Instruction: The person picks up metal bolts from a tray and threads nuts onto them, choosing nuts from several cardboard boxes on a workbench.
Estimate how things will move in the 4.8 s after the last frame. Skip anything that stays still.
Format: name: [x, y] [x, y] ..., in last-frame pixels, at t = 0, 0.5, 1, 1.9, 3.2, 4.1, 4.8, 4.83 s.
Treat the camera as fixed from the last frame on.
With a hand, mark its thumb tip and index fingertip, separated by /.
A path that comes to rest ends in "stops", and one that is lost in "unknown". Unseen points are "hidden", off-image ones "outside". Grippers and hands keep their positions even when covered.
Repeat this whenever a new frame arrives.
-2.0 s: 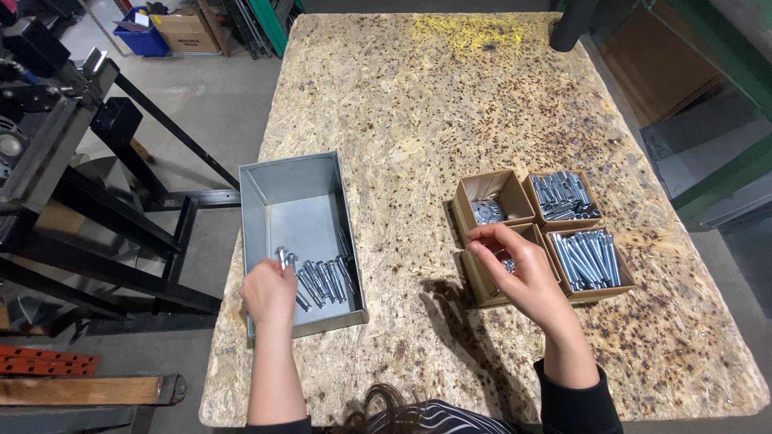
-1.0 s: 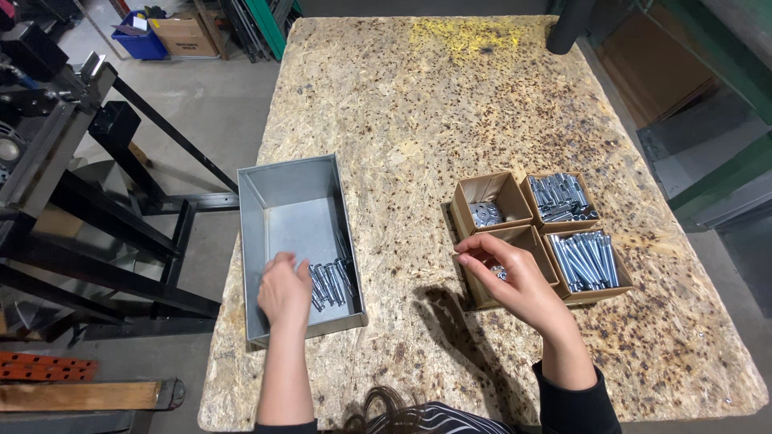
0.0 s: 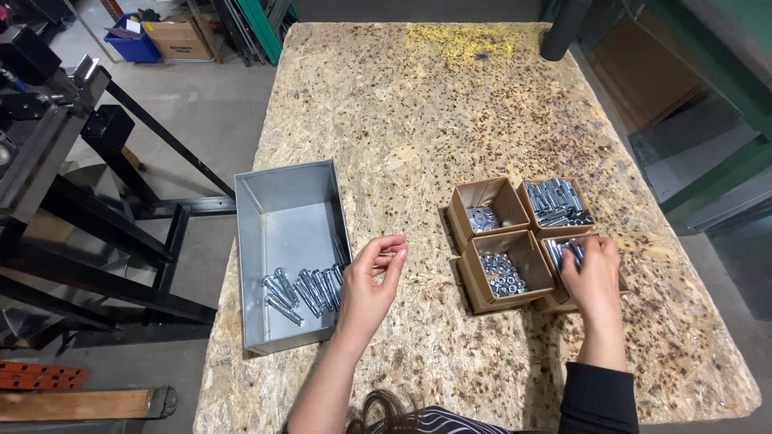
threaded steel bolt: hidden [588, 249] [558, 236] [434, 267] [415, 256] [426, 266] [434, 275] [434, 276]
slotted steel sleeve: hidden hidden hidden hidden [554, 217] [475, 258] [446, 271] [446, 273]
left hand: [404, 255]/[403, 241] [402, 255]/[402, 240] [409, 257]/[410, 242] [422, 288]/[429, 273] [409, 275]/[415, 262] [414, 280]/[422, 270] [421, 284]/[430, 273] [424, 287]/[432, 274]
right hand: [563, 256]/[573, 249] [580, 258]/[592, 251] [572, 230]/[574, 218] [433, 274]/[430, 251] [557, 223]/[556, 213] [460, 267]/[458, 250] [445, 281]/[438, 268] [441, 281]/[435, 268]

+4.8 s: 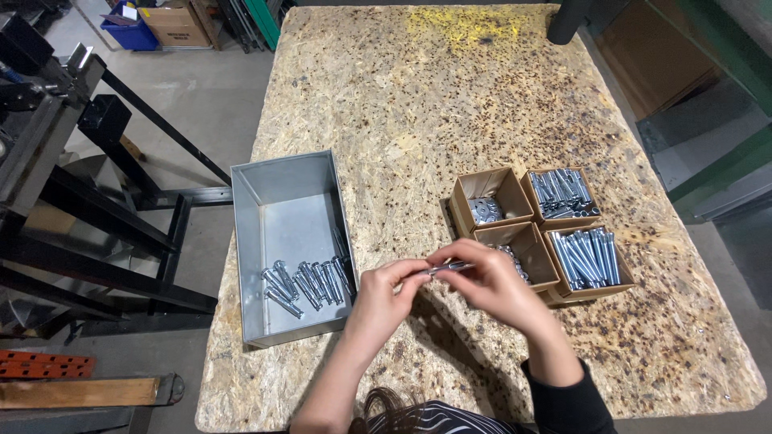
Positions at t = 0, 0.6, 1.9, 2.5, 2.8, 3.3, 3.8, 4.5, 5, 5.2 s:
threaded steel bolt: [434, 269] [416, 242] [404, 233] [440, 249] [436, 249] [430, 243] [426, 241] [428, 241] [437, 248] [442, 251]
slotted steel sleeve: [446, 266] [418, 240] [405, 229] [441, 247] [437, 247] [431, 240] [427, 240] [429, 239] [439, 246] [443, 250]
flat steel washer: hidden hidden hidden [455, 229] [459, 224] [441, 224] [439, 224] [441, 223] [454, 232] [458, 238]
steel hex nut: hidden hidden hidden hidden hidden hidden hidden hidden [488, 219] [463, 236]
left hand: [424, 280]/[432, 267] [401, 267]/[407, 255] [393, 258]/[399, 244] [429, 273]/[432, 259] [424, 274]/[429, 259] [419, 267]/[422, 253] [417, 267]/[419, 252] [419, 265]/[421, 251] [425, 268]/[428, 254] [426, 273]/[429, 256]
right hand: [441, 274]/[435, 260] [469, 216]/[471, 199] [483, 202]/[480, 201] [456, 239]/[454, 224] [459, 231]/[459, 219] [492, 237]/[489, 219] [498, 269]/[499, 250] [498, 262]/[498, 259] [485, 229]/[482, 211] [467, 243]/[460, 227]

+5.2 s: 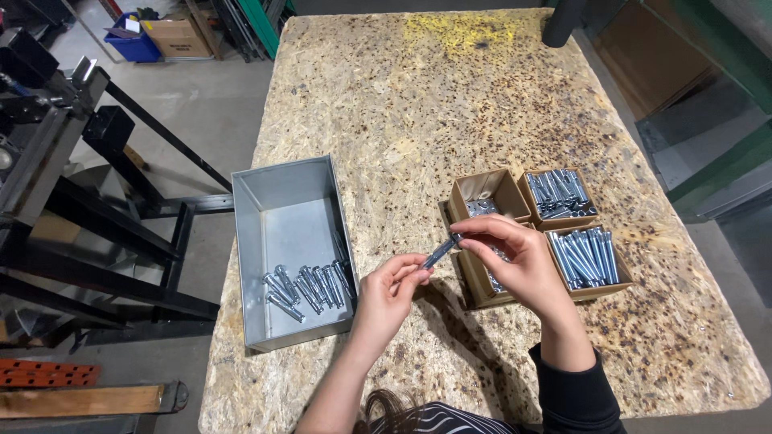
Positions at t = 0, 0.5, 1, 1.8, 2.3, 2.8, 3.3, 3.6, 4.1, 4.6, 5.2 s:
threaded steel bolt: [438, 253] [435, 257] [435, 257] [433, 254] [431, 254] [433, 256] [428, 254] [436, 260] [437, 258] [308, 230] [297, 272]
slotted steel sleeve: [439, 252] [437, 256] [437, 256] [434, 253] [432, 253] [434, 255] [429, 252] [438, 259] [438, 257] [309, 228] [297, 271]
flat steel washer: [454, 240] [455, 245] [453, 246] [452, 242] [447, 241] [452, 244] [447, 241] [410, 232] [358, 220] [315, 209] [299, 259]
steel hex nut: [457, 237] [459, 241] [458, 242] [456, 241] [452, 239] [456, 242] [452, 239] [416, 230] [363, 217] [317, 206] [299, 257]
left hand: [422, 275]/[425, 259] [418, 273]/[423, 259] [418, 274]/[423, 260] [414, 275]/[421, 260] [412, 275]/[418, 260] [414, 276]/[419, 261] [411, 275]/[416, 259] [419, 280]/[424, 265] [424, 280]/[427, 265] [307, 258]/[303, 254] [299, 284]/[298, 289]
right hand: [461, 244]/[454, 228] [460, 246]/[455, 230] [456, 244]/[454, 236] [462, 241]/[455, 238] [454, 246]/[449, 235] [460, 240]/[460, 254] [456, 247]/[452, 254] [454, 242]/[452, 249] [456, 234]/[463, 256] [448, 250]/[452, 264] [449, 260]/[451, 270]

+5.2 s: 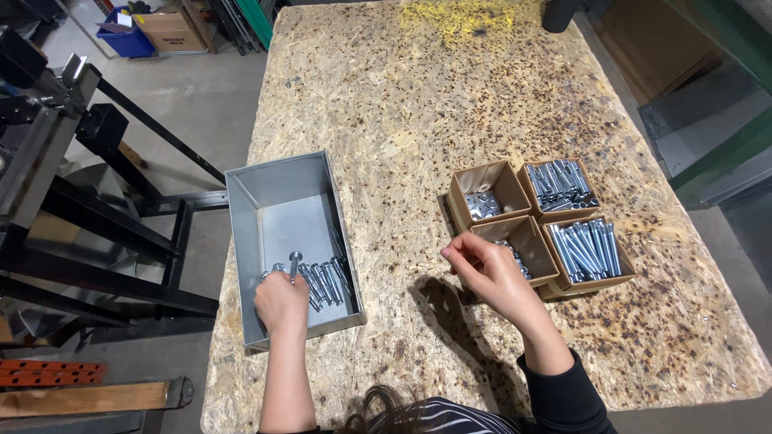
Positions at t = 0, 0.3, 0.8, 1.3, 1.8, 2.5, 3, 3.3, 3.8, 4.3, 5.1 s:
threaded steel bolt: hidden hidden hidden hidden [577, 233] [451, 245] [434, 254] [422, 242] [421, 242] [427, 242] [437, 252]
slotted steel sleeve: hidden hidden hidden hidden hidden hidden hidden hidden [578, 181] [556, 174] [477, 227]
left hand: [297, 281]/[297, 286] [307, 279]/[300, 287] [310, 267]/[287, 273] [401, 252]/[395, 226] [406, 258]/[404, 236] [417, 263]/[416, 240] [423, 276]/[422, 271] [407, 268]/[409, 266] [407, 267]/[407, 264] [411, 266]/[412, 264] [418, 271]/[422, 269]
right hand: [447, 256]/[449, 266] [442, 262]/[445, 273] [511, 231]/[515, 229] [573, 245]/[585, 232] [581, 238]/[586, 236] [432, 255]/[436, 217] [428, 266]/[439, 215] [470, 230]/[495, 192] [576, 179]/[581, 174] [553, 182]/[552, 175] [471, 235]/[472, 222]

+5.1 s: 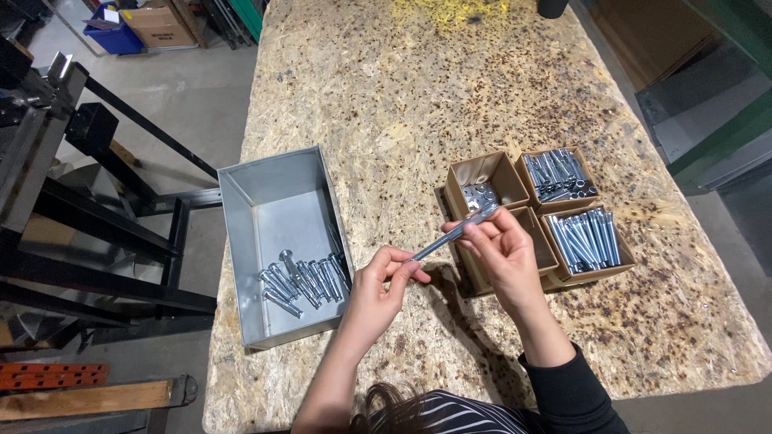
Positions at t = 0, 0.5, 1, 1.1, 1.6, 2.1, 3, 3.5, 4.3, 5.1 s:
threaded steel bolt: [434, 246] [433, 251] [416, 242] [416, 242] [410, 240] [417, 238] [432, 248] [432, 242] [424, 237] [438, 242]
slotted steel sleeve: [474, 219] [436, 250] [418, 241] [418, 240] [412, 239] [418, 237] [433, 247] [433, 241] [425, 236] [440, 240]
flat steel washer: hidden hidden hidden hidden hidden [466, 187] [454, 237] [453, 229] [443, 221] [457, 231]
left hand: [416, 266]/[419, 263] [411, 265]/[419, 255] [399, 259]/[407, 251] [398, 260]/[406, 251] [392, 259]/[401, 249] [397, 256]/[405, 248] [408, 261]/[417, 251] [410, 254]/[427, 250] [400, 251]/[417, 247] [414, 254]/[429, 250]
right hand: [468, 227]/[469, 215] [421, 266]/[419, 248] [469, 203]/[475, 189] [468, 205]/[465, 193] [473, 194]/[471, 190] [462, 199]/[472, 183] [456, 250]/[459, 223] [485, 230]/[483, 217] [491, 255]/[495, 248] [471, 229]/[465, 210]

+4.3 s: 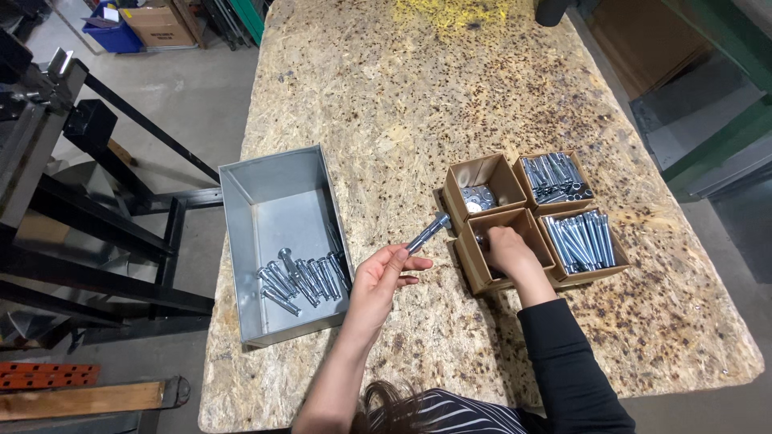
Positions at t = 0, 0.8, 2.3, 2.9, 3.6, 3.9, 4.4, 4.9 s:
threaded steel bolt: [425, 235] [439, 240] [439, 243] [435, 244] [435, 243] [432, 247] [431, 246] [384, 237]
slotted steel sleeve: [426, 234] [440, 238] [440, 243] [437, 242] [436, 242] [433, 247] [434, 245] [386, 236]
flat steel washer: [444, 219] [457, 229] [463, 233] [458, 234] [458, 235] [455, 242] [458, 238] [392, 232]
steel hex nut: hidden [470, 218] [469, 230] [463, 232] [463, 233] [460, 241] [463, 237] [395, 230]
left hand: [401, 248]/[417, 244] [415, 251]/[430, 248] [412, 254]/[426, 245] [409, 253]/[421, 244] [407, 252]/[419, 243] [403, 250]/[415, 242] [406, 254]/[413, 246] [382, 252]/[387, 241]
right hand: [489, 257]/[492, 250] [472, 226]/[466, 208] [485, 227]/[470, 235] [469, 239]/[461, 224] [467, 246]/[467, 234] [461, 253]/[456, 239] [466, 235]/[462, 235] [448, 243]/[441, 229]

